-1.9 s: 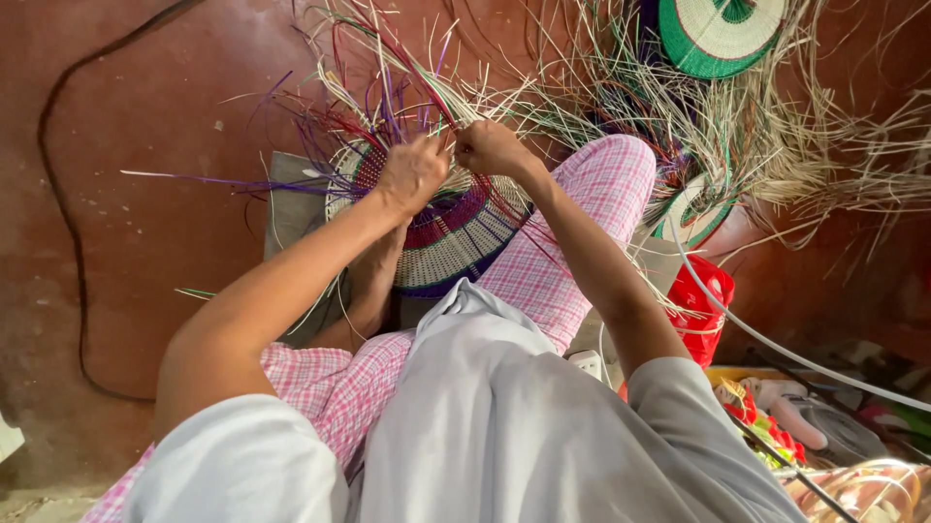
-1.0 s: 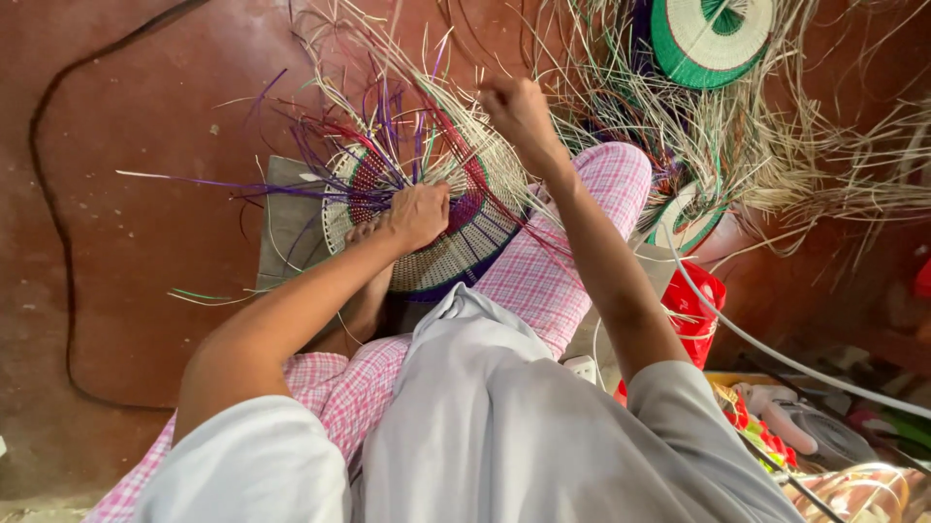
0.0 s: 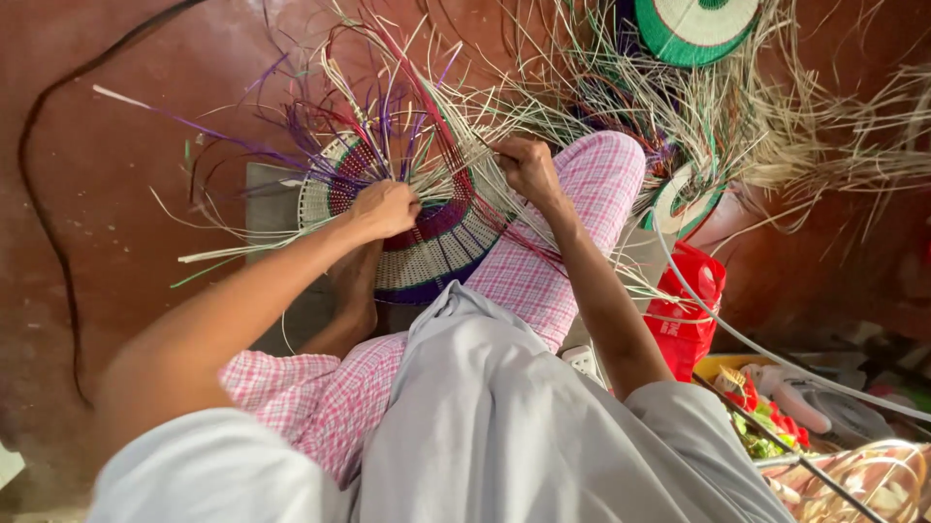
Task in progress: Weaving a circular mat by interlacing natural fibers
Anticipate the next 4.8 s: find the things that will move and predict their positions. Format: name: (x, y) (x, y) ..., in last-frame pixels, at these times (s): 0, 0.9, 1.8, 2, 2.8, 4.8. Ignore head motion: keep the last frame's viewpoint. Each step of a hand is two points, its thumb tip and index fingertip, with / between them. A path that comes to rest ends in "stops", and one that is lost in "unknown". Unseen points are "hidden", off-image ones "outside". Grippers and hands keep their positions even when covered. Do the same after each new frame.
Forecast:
left hand: (415, 212)/(404, 220) (435, 140)/(418, 142) unknown
right hand: (496, 158)/(489, 147) (487, 143)/(482, 139) (488, 140)/(484, 140) (498, 158)/(488, 129) (512, 171)/(484, 135) unknown

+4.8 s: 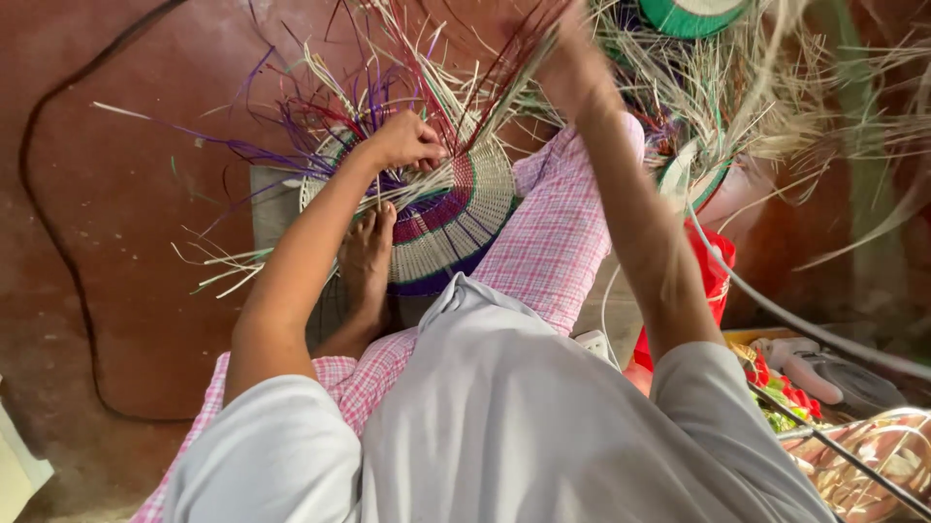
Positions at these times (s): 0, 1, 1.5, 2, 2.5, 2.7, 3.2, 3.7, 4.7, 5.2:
left hand: (443, 155)/(442, 156) (459, 159)/(453, 153) (441, 162)/(438, 152) (455, 156)/(441, 157) (459, 152)/(448, 152) (463, 157)/(452, 150) (455, 153)/(450, 158) (462, 159)/(460, 152) (464, 150)/(458, 149) (470, 152)/(459, 145)

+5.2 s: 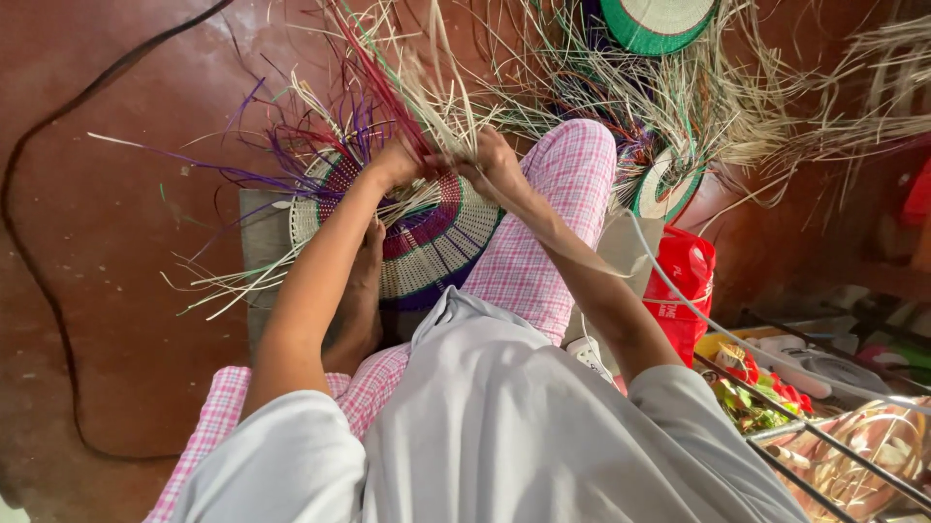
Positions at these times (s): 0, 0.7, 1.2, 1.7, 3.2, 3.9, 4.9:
left hand: (457, 171)/(446, 166) (447, 182)/(447, 163) (456, 177)/(452, 163) (466, 167)/(459, 158) (460, 155)/(454, 150) (463, 163)/(452, 146) (465, 150)/(456, 148)
right hand: (453, 167)/(459, 164) (456, 169)/(468, 167) (461, 166)/(474, 167) (458, 167)/(468, 164) (458, 153)/(465, 150) (466, 161)/(472, 163) (453, 126)/(455, 120)

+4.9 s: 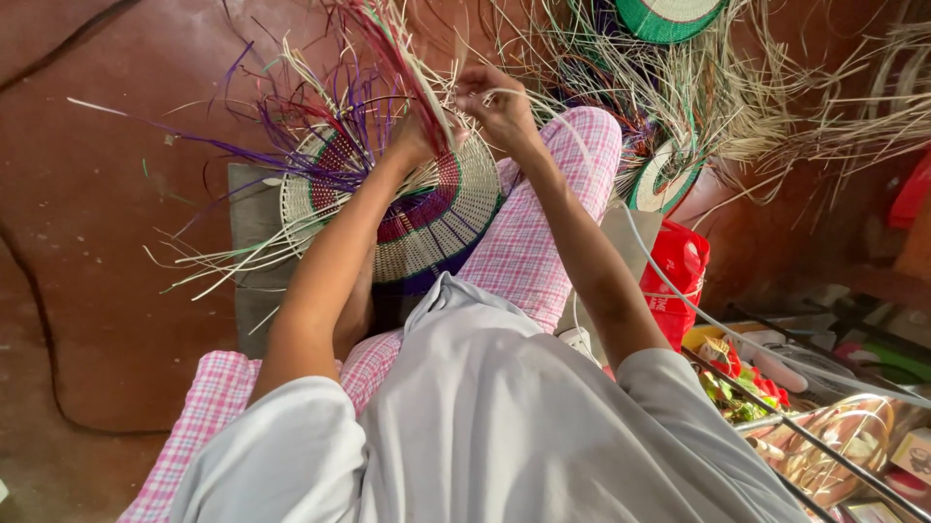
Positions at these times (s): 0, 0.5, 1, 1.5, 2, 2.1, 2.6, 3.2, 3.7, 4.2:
left hand: (466, 134)/(456, 131) (464, 120)/(448, 115) (375, 61)/(373, 63) outside/(348, 6) unknown
right hand: (455, 108)/(457, 101) (466, 83)/(455, 82) (492, 191)/(490, 191) (520, 216)/(526, 216) (589, 212)/(582, 224) (606, 226)/(606, 235) (609, 197)/(618, 166) (471, 125)/(470, 138) (524, 94)/(528, 105) (489, 112)/(488, 119)

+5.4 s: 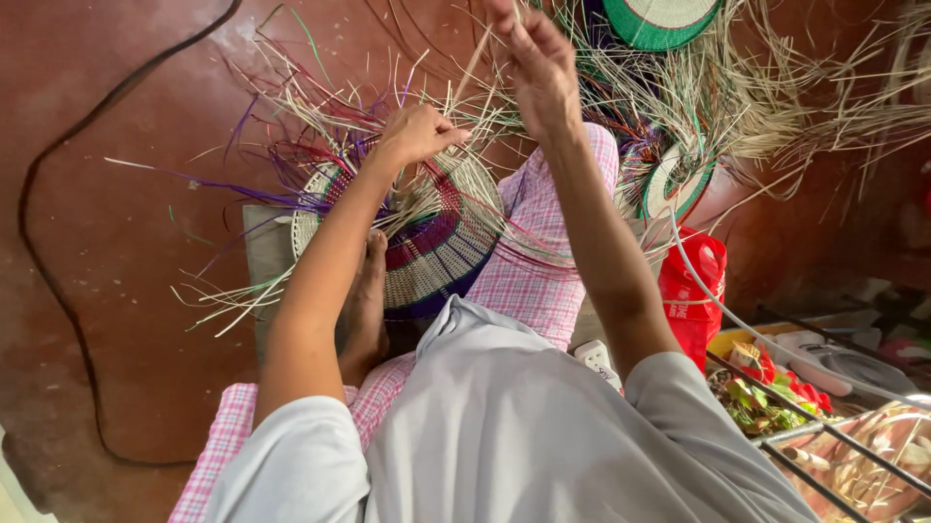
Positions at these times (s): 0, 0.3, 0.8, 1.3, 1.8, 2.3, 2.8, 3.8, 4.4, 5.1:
left hand: (465, 137)/(433, 148) (452, 150)/(437, 141) (470, 147)/(443, 151) (450, 142)/(450, 136) (444, 184)/(445, 196) (361, 242)/(362, 254) (335, 308)/(328, 311) (416, 187)/(416, 193) (435, 189)/(432, 190) (430, 177)/(428, 183)
right hand: (517, 33)/(508, 33) (464, 106)/(479, 135) (487, 47)/(477, 55) (458, 114)/(465, 126) (466, 118)/(464, 124) (468, 155)/(469, 155) (470, 155)/(466, 154) (472, 156)/(465, 152) (461, 137)/(452, 123) (427, 194)/(442, 182)

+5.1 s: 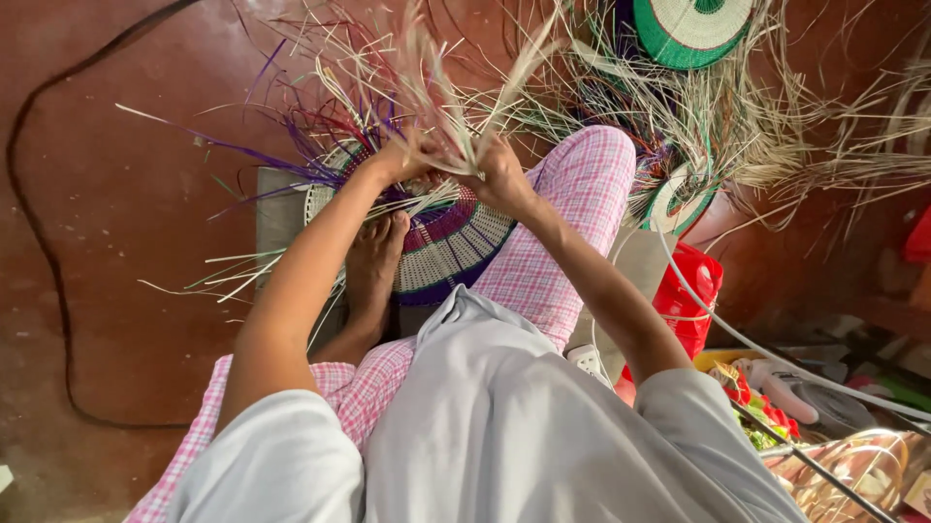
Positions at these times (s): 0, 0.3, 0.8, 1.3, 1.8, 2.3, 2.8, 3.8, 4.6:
left hand: (450, 164)/(447, 170) (474, 177)/(460, 168) (471, 175)/(449, 168) (456, 187)/(448, 166) (469, 175)/(450, 160) (461, 162)/(459, 160) (452, 164)/(455, 150) (473, 160)/(463, 162) (471, 161)/(464, 150)
right hand: (447, 181)/(464, 170) (431, 152)/(449, 143) (465, 157)/(474, 157) (458, 149)/(466, 148) (454, 148)/(464, 144) (462, 131)/(461, 139) (459, 138)/(464, 135) (467, 137)/(482, 140) (471, 149)/(482, 146)

